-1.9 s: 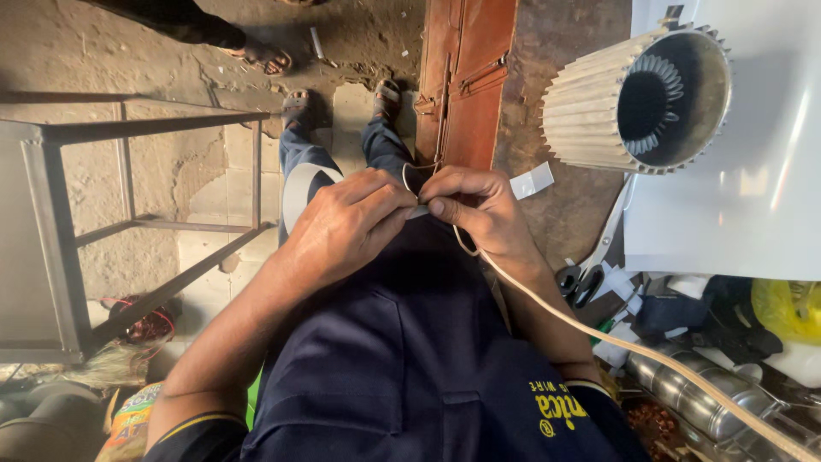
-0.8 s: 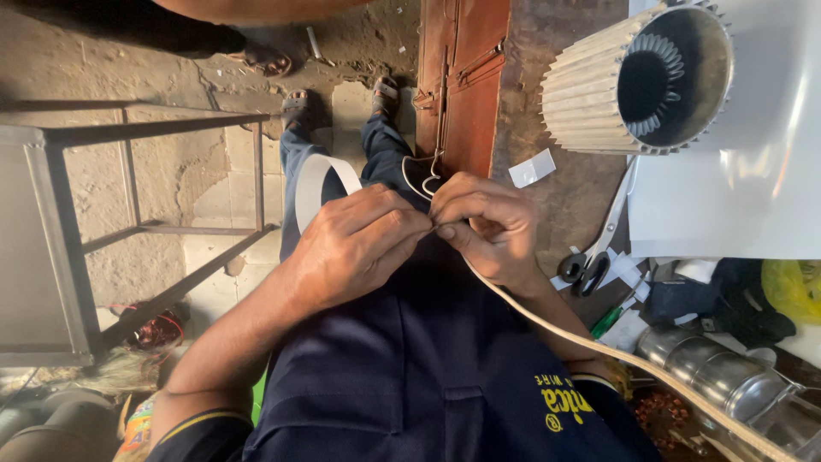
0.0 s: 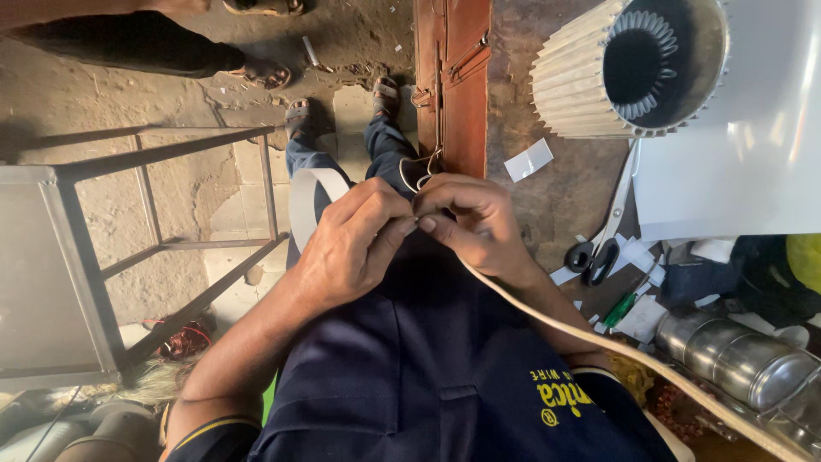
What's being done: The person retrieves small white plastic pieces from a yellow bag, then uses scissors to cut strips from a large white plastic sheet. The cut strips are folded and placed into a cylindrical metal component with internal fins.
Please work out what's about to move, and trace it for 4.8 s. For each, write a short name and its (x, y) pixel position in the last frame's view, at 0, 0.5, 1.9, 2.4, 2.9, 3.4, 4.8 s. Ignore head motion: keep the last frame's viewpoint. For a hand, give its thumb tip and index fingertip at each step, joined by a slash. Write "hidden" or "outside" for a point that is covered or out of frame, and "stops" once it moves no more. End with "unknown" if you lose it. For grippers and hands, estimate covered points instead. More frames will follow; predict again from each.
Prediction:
long white plastic strip: (305, 190) (350, 173) (384, 182) (349, 176) (404, 189) (475, 277) (615, 169)
small folded white plastic piece: (529, 159) (529, 159) (529, 159) (529, 159) (529, 159) (529, 159) (491, 154)
left hand: (412, 222)/(405, 213) (402, 221)/(404, 211) (383, 220)/(383, 207) (427, 233)/(427, 219) (415, 223)/(414, 224) (420, 306)/(421, 281) (465, 144)/(471, 125)
right hand: (422, 222)/(421, 218) (426, 220)/(423, 209) (446, 214)/(450, 209) (445, 232)/(447, 218) (492, 202)/(496, 195) (500, 233)/(515, 209) (514, 172)/(518, 170)

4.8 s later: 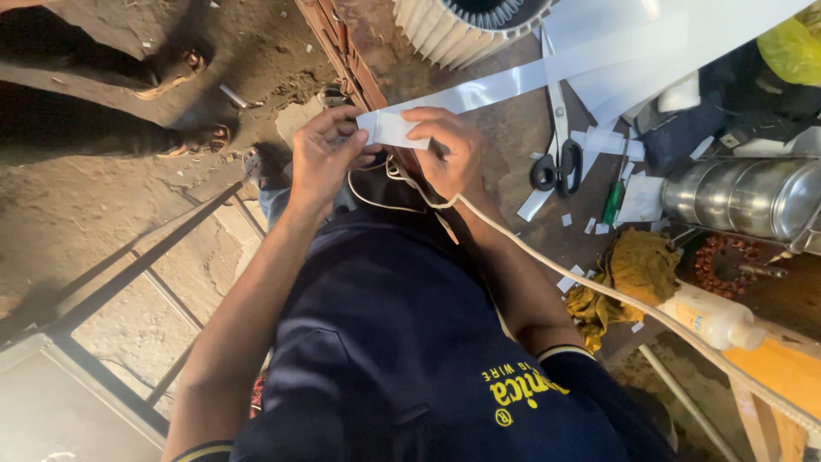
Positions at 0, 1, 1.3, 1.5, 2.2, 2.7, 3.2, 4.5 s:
long white plastic strip: (513, 82) (527, 84) (523, 81) (521, 81) (487, 90) (478, 90) (473, 90) (471, 90)
black-handled scissors: (559, 131) (559, 131) (562, 141) (550, 175) (454, 221) (445, 222) (435, 206) (435, 207)
left hand: (365, 134)/(363, 113) (368, 136)/(364, 123) (364, 136)/(362, 127) (362, 136)/(358, 127) (362, 133)/(357, 123) (358, 134)/(354, 122) (352, 132)/(352, 124) (350, 133)/(351, 128)
right hand: (416, 140)/(416, 137) (548, 185)/(565, 159) (552, 182)/(576, 158) (544, 210)/(555, 197) (495, 267)/(466, 268) (477, 263)/(455, 258) (457, 246)/(441, 245) (445, 250)/(441, 246)

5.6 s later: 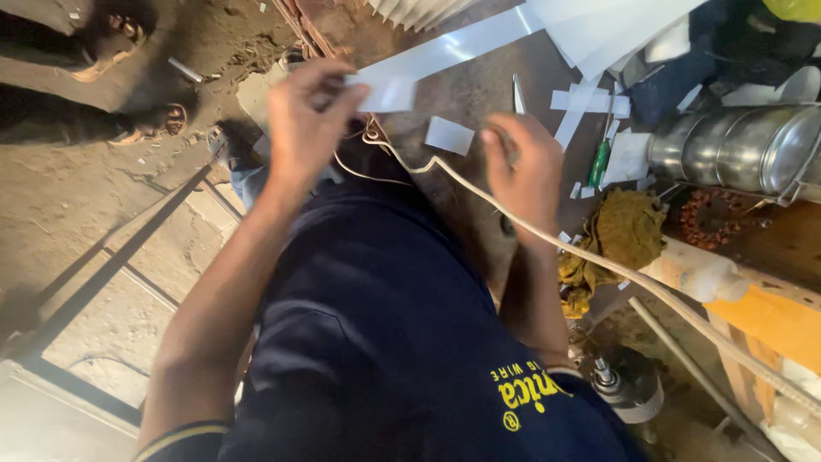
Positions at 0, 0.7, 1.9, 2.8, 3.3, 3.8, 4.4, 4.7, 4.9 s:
long white plastic strip: (462, 45) (221, 116) (116, 312) (173, 286) (128, 295) (247, 291) (245, 283) (247, 276) (250, 272)
black-handled scissors: (517, 109) (510, 167) stops
white plastic rectangle: (382, 94) (136, 145) (215, 258) (220, 267) hidden hidden hidden hidden hidden
left hand: (358, 97)/(351, 82) (151, 205)/(150, 179) (243, 292)/(223, 292) (250, 299)/(230, 301) (236, 294)/(203, 292) (225, 279)/(197, 284) (223, 274)/(206, 274) stops
right hand: (484, 136)/(490, 122) (224, 201)/(192, 181) (269, 277)/(261, 268) (259, 290)/(252, 286) (264, 271)/(258, 268) (265, 260)/(251, 259) (262, 253)/(244, 250) (267, 248)/(253, 241) (267, 246)/(255, 241)

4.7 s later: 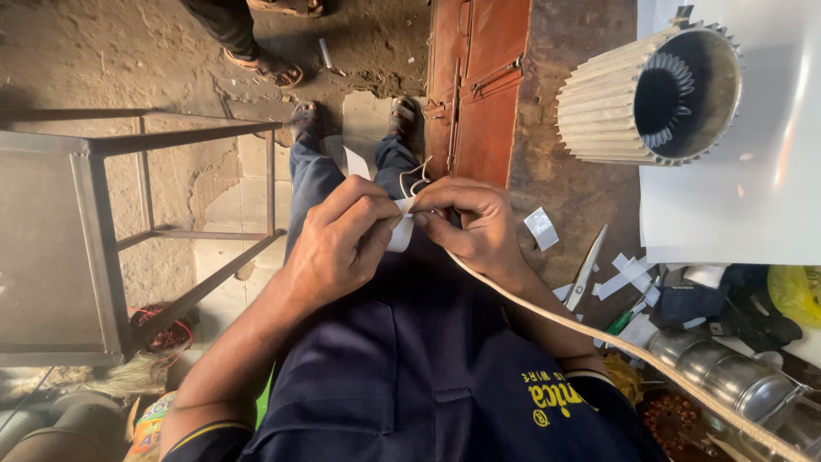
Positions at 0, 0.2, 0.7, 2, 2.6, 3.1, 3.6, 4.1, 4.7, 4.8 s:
long white plastic strip: (399, 231) (405, 230) (371, 173) (415, 171) (538, 223) (615, 191) (560, 201) (561, 199) (581, 205) (581, 206)
white plastic rectangle: hidden hidden hidden hidden (509, 202) (405, 203) (366, 204) (370, 194) (378, 196) (377, 198)
left hand: (397, 216)/(393, 211) (396, 221)/(396, 212) (394, 231)/(399, 218) (429, 208)/(430, 201) (492, 206)/(489, 192) (382, 165)/(394, 166) (374, 217)/(373, 213) (379, 209)/(380, 208) (378, 208)/(388, 210) (379, 205)/(388, 207)
right hand: (420, 221)/(416, 210) (422, 220)/(419, 211) (428, 226)/(425, 217) (497, 192)/(504, 187) (567, 203)/(562, 188) (556, 209)/(563, 181) (568, 210)/(578, 185) (564, 207)/(575, 188) (558, 218)/(570, 197) (559, 220)/(571, 198)

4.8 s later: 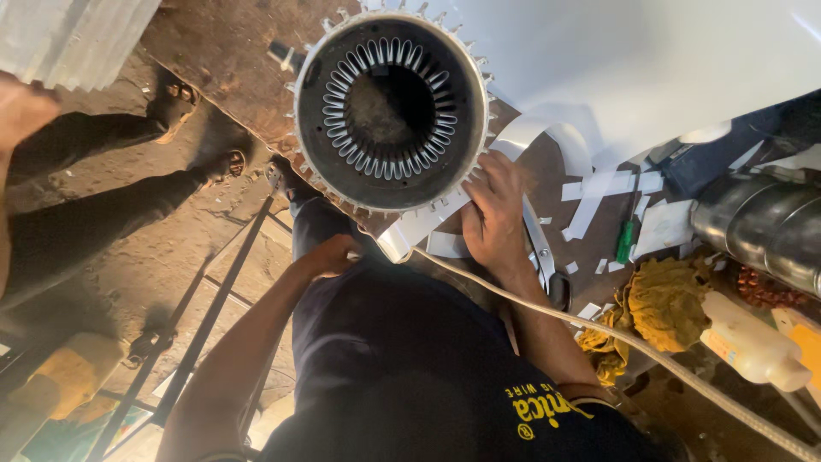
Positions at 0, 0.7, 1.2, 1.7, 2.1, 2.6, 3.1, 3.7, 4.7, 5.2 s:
long white plastic strip: (481, 173) (478, 148) (487, 121) (483, 128) (478, 130) (479, 131) (477, 127) (518, 95) (471, 97) (466, 97)
white plastic rectangle: (353, 255) (320, 261) (292, 266) (303, 249) (336, 218) (336, 215) (351, 218) (349, 211) (338, 205) (334, 204)
left hand: (359, 260)/(368, 253) (354, 266)/(360, 257) (291, 244)/(295, 235) (286, 241)/(278, 239) (318, 232)/(313, 219) (316, 238)/(321, 225) (331, 227)/(329, 209) (329, 225)/(323, 208) (320, 217)/(315, 205) (316, 215)/(312, 205)
right hand: (469, 207)/(462, 177) (451, 195)/(445, 169) (452, 189)/(451, 157) (433, 208)/(439, 168) (424, 210)/(427, 176) (423, 208)/(427, 174) (423, 206)/(427, 172) (527, 150)/(554, 107) (543, 298)/(562, 261) (538, 303)/(561, 272)

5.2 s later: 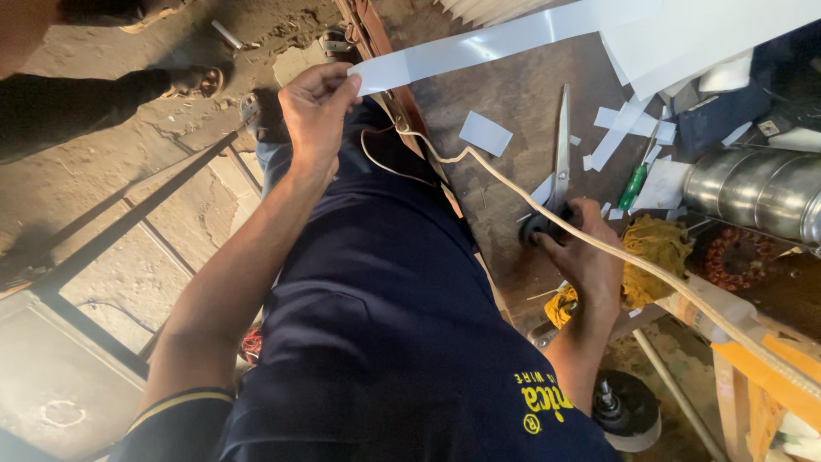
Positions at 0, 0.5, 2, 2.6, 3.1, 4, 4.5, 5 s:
long white plastic strip: (507, 38) (511, 35) (486, 41) (480, 45) (509, 39) (509, 39) (509, 39) (437, 57)
black-handled scissors: (561, 182) (562, 194) (433, 161) (434, 165) (496, 213) (577, 192) (594, 197) (594, 197)
white plastic rectangle: (380, 73) (382, 75) (371, 72) (372, 76) (347, 66) (526, 98) (286, 69) (228, 53)
white plastic rectangle: hidden hidden hidden hidden (352, 65) (559, 83) (534, 94) (516, 100)
left hand: (358, 78)/(355, 68) (359, 80)/(354, 64) (349, 78)/(346, 68) (349, 81)/(347, 71) (319, 74)/(311, 61) (507, 84)/(518, 63) (270, 87)/(274, 76) (270, 130)/(234, 92)
right hand: (543, 233)/(573, 204) (546, 229)/(559, 219) (456, 203)/(439, 207) (445, 211)/(443, 209) (531, 265)/(524, 238) (580, 241)/(594, 217) (491, 98)/(505, 80) (347, 98)/(334, 86)

